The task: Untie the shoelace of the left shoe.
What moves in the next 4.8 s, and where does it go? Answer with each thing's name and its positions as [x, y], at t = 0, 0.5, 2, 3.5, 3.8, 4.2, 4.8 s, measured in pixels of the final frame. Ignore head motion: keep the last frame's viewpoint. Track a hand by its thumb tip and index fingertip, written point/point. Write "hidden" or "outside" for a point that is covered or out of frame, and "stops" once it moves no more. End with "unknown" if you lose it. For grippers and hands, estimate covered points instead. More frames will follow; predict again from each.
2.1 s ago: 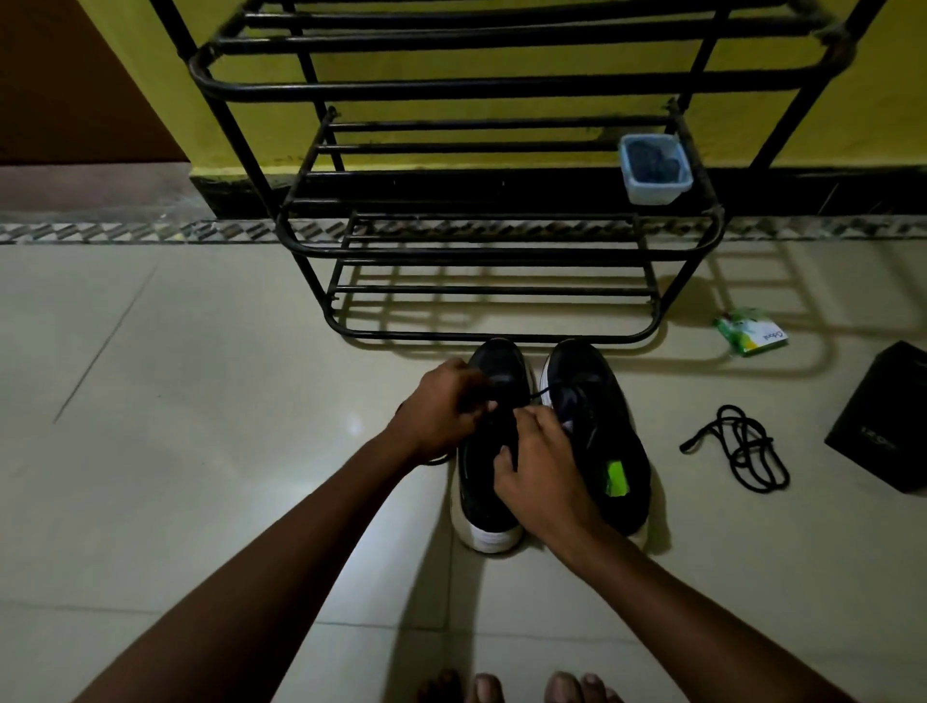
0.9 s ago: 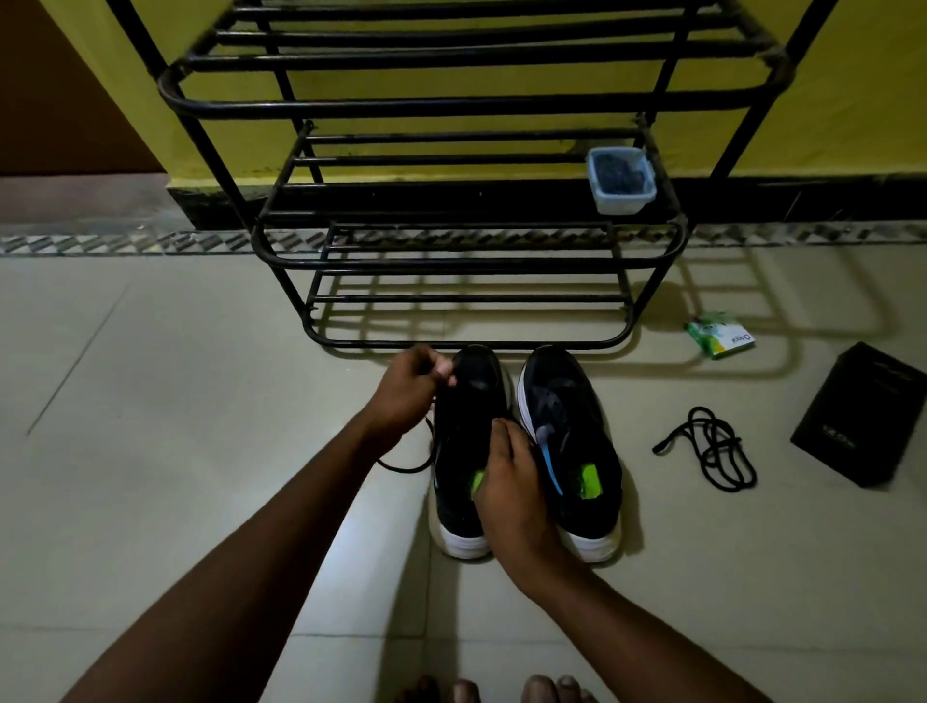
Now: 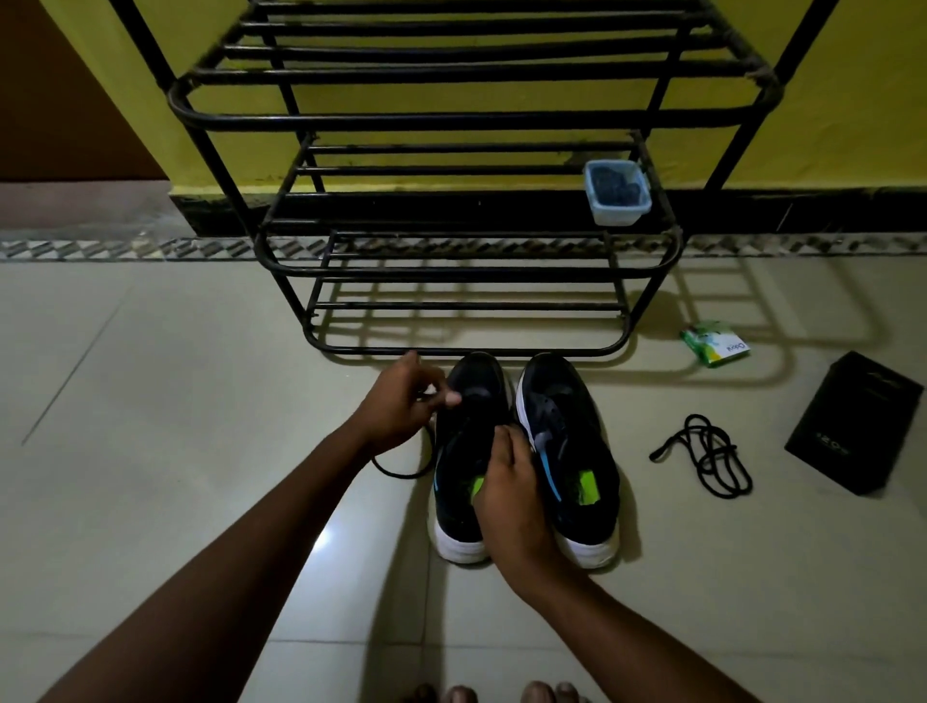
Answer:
black shoelace: [408, 474] [412, 474] [399, 473] [409, 473] [475, 383] hidden hidden
left hand: [458, 398]/[444, 404] [458, 415]/[452, 409] [453, 468]/[464, 373] [461, 478]/[465, 384] stops
right hand: [488, 507]/[498, 448] [481, 478]/[499, 431] [475, 416]/[469, 395] [473, 394]/[486, 391] [477, 356]/[473, 369] [486, 403]/[486, 394] [472, 395]/[479, 389]

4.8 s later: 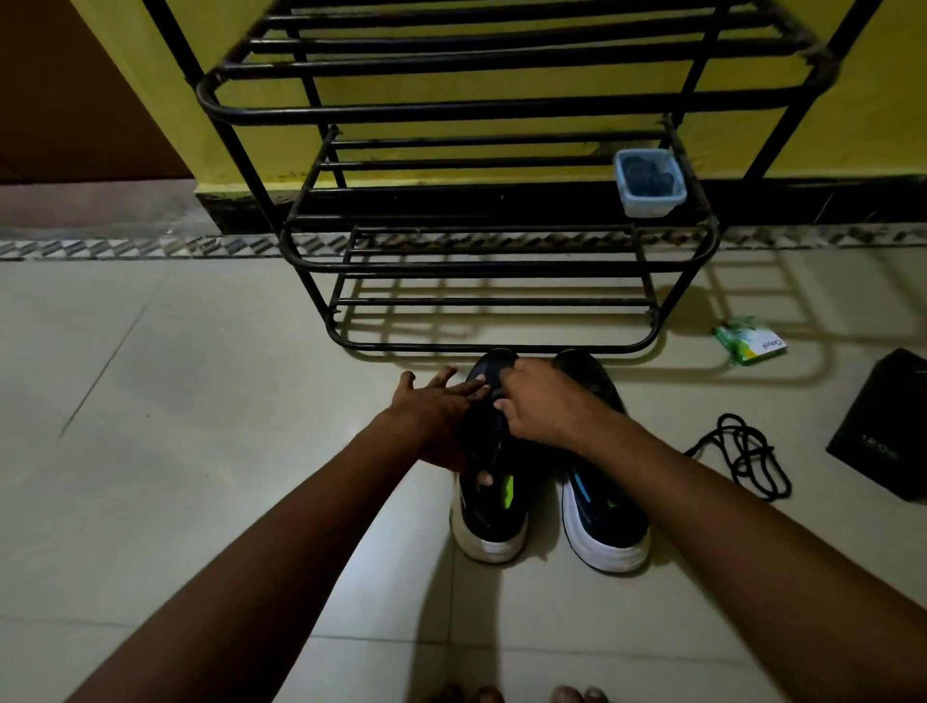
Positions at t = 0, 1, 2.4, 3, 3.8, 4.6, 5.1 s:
black shoelace: hidden [405, 395] [442, 425] [457, 398] hidden [431, 406] [549, 336]
left hand: [487, 481]/[488, 382] [480, 420]/[483, 401] [445, 381]/[463, 390] [462, 377]/[438, 409] [470, 378]/[443, 397] [423, 422]/[416, 429] [548, 330]/[563, 326]
right hand: [497, 393]/[504, 387] [522, 421]/[515, 415] [520, 479]/[522, 440] [519, 470]/[524, 435] [523, 470]/[524, 438] [504, 442]/[514, 408] [556, 402]/[553, 395]

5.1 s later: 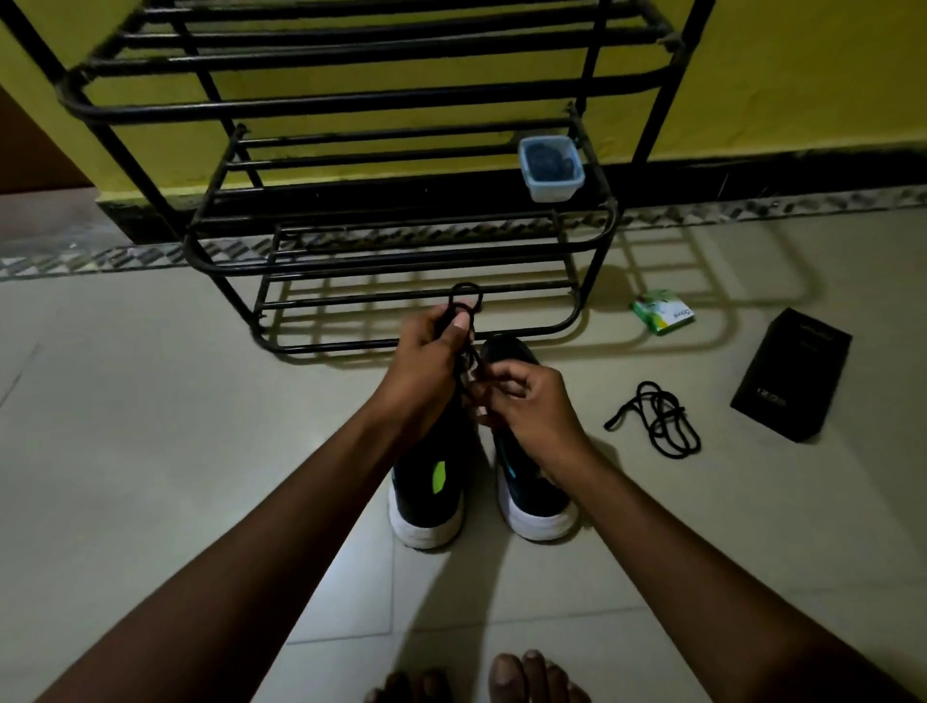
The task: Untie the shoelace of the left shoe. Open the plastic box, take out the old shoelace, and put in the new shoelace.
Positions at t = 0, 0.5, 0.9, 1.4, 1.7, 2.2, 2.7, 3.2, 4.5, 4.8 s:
black shoelace: [465, 322] [616, 371] [668, 405] [664, 399] hidden hidden hidden hidden hidden hidden
small white plastic box: [552, 171] [552, 171] [552, 171] [552, 171] [552, 171] [551, 176] [513, 194] [410, 288] [435, 382] [419, 387]
translucent blue lid: [550, 161] [550, 161] [550, 161] [550, 161] [550, 161] [551, 167] [514, 186] [409, 283] [438, 378] [421, 381]
left hand: [462, 316]/[478, 311] [615, 368]/[629, 368] [642, 399]/[669, 401] [640, 368]/[638, 354] [599, 300]/[598, 288] [538, 180]/[535, 153] [481, 181]/[488, 169] [379, 276]/[394, 245] [413, 332]/[445, 353] [404, 356]/[420, 363]
right hand: [477, 385]/[474, 378] [652, 403]/[648, 399] [694, 427]/[690, 419] [678, 400]/[676, 386] [646, 313]/[648, 295] [590, 161]/[580, 151] [543, 183]/[529, 179] [433, 283]/[446, 250] [433, 356]/[423, 309] [415, 359]/[411, 317]

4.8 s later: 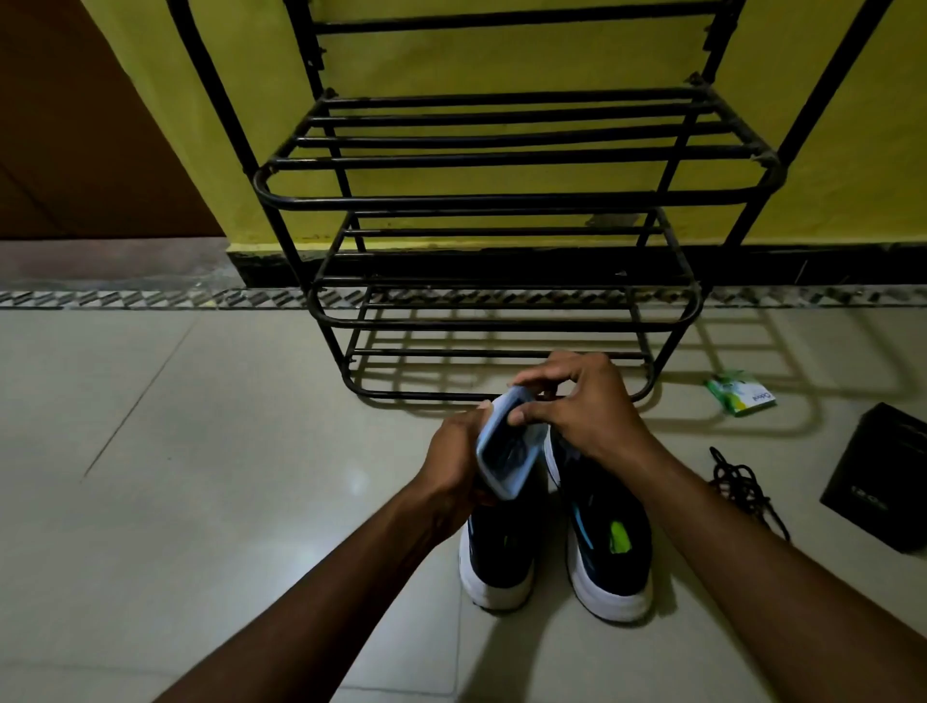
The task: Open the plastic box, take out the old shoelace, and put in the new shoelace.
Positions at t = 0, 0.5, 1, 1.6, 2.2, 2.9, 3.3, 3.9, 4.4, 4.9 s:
small white plastic box: [504, 446] [365, 447] [335, 482] [368, 481] [354, 491] [436, 448] [607, 472] [757, 563] [769, 606] [771, 610]
translucent blue lid: [511, 442] [415, 497] [378, 537] [385, 550] stops
coiled black shoelace bundle: hidden [371, 440] [347, 473] [386, 475] [413, 436] [379, 443] stops
left hand: [496, 416]/[512, 425] [346, 439]/[364, 437] [313, 472]/[333, 472] [340, 462]/[369, 460] [328, 473]/[348, 480] [426, 425]/[436, 429] [579, 432]/[585, 438] [737, 598]/[714, 530] [752, 615]/[724, 569] [723, 541]/[733, 493]
right hand: [508, 421]/[509, 383] [436, 485]/[435, 472] [463, 603]/[427, 585] [371, 499]/[364, 454] [413, 446]/[407, 433] [459, 422]/[459, 395] [631, 452]/[628, 444] [802, 568]/[797, 559] [787, 593]/[822, 601] [758, 540]/[752, 521]

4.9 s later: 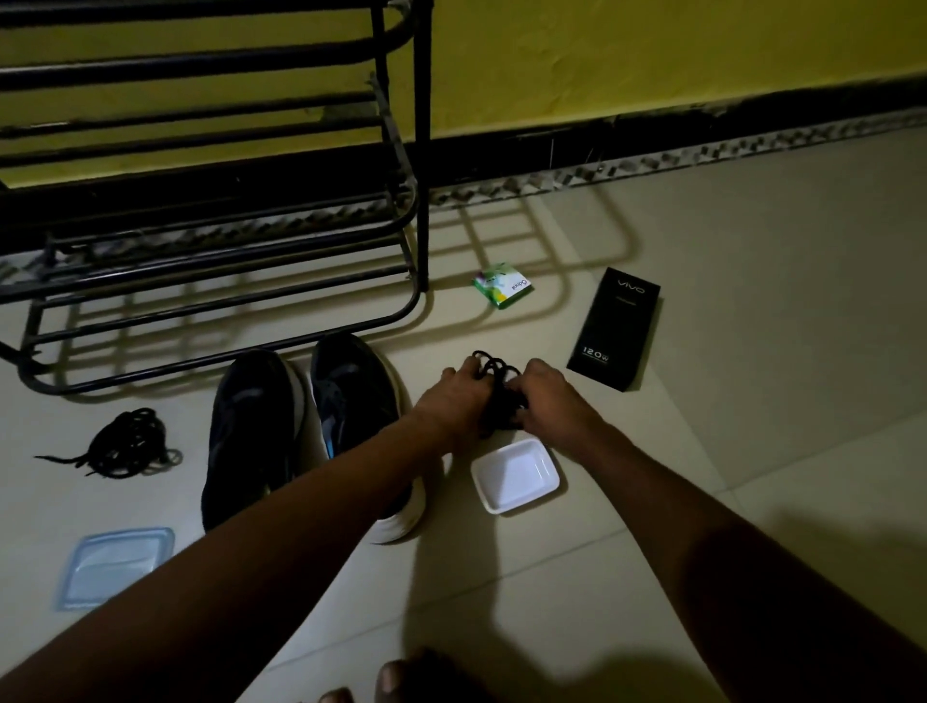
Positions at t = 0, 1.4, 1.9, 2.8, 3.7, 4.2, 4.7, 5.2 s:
black shoelace: [498, 388] [511, 462] [519, 458] [506, 472] [503, 473] [511, 473] [508, 470] [520, 467]
left hand: [489, 428]/[497, 382] [486, 463]/[497, 460] [492, 477]/[531, 437] [481, 472]/[496, 474] [477, 487]/[498, 471] [497, 480]/[495, 464] [491, 479]/[491, 477] [513, 471]/[528, 447]
right hand: [514, 419]/[510, 403] [540, 460]/[518, 445] [526, 441]/[508, 410] [537, 463]/[518, 467] [524, 456]/[509, 458] [514, 486]/[511, 456] [515, 463]/[516, 456] [554, 489]/[533, 456]

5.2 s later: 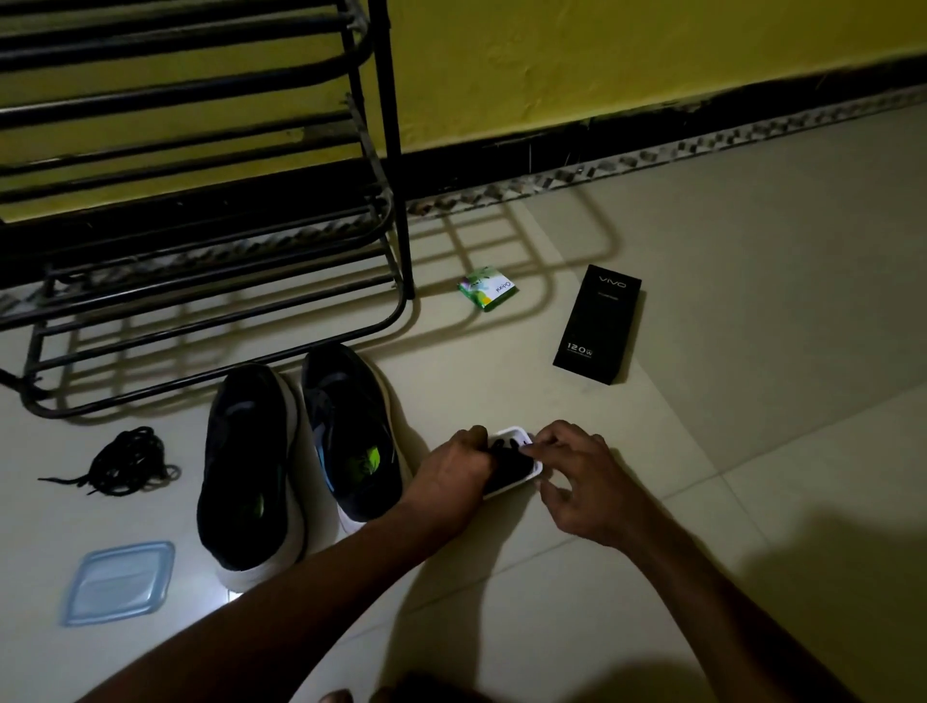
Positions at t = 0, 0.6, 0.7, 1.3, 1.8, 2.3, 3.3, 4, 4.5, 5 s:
black shoelace: [507, 462] [497, 461] [499, 463] [496, 458] [490, 454] [494, 456] [503, 448] stops
small white plastic box: [510, 462] [499, 463] [499, 463] [499, 456] [490, 450] [493, 458] [478, 474] stops
translucent blue lid: [119, 583] [119, 583] [119, 583] [119, 583] [119, 583] [119, 583] [145, 557] [164, 444] [337, 429] [499, 436]
left hand: [500, 467]/[516, 442] [485, 479]/[513, 458] [481, 476]/[502, 453] [475, 480]/[495, 460] [485, 489]/[485, 487] [470, 459]/[479, 454] [165, 546]/[116, 528] [122, 448]/[132, 401] [293, 434]/[277, 364] [478, 466]/[467, 391]
right hand: [541, 482]/[520, 452] [520, 478]/[510, 472] [519, 461]/[506, 459] [523, 488]/[509, 468] [522, 449]/[506, 455] [521, 432]/[504, 421] [274, 438]/[262, 429] [204, 505]/[191, 385] [358, 467]/[335, 379] [517, 474]/[494, 397]

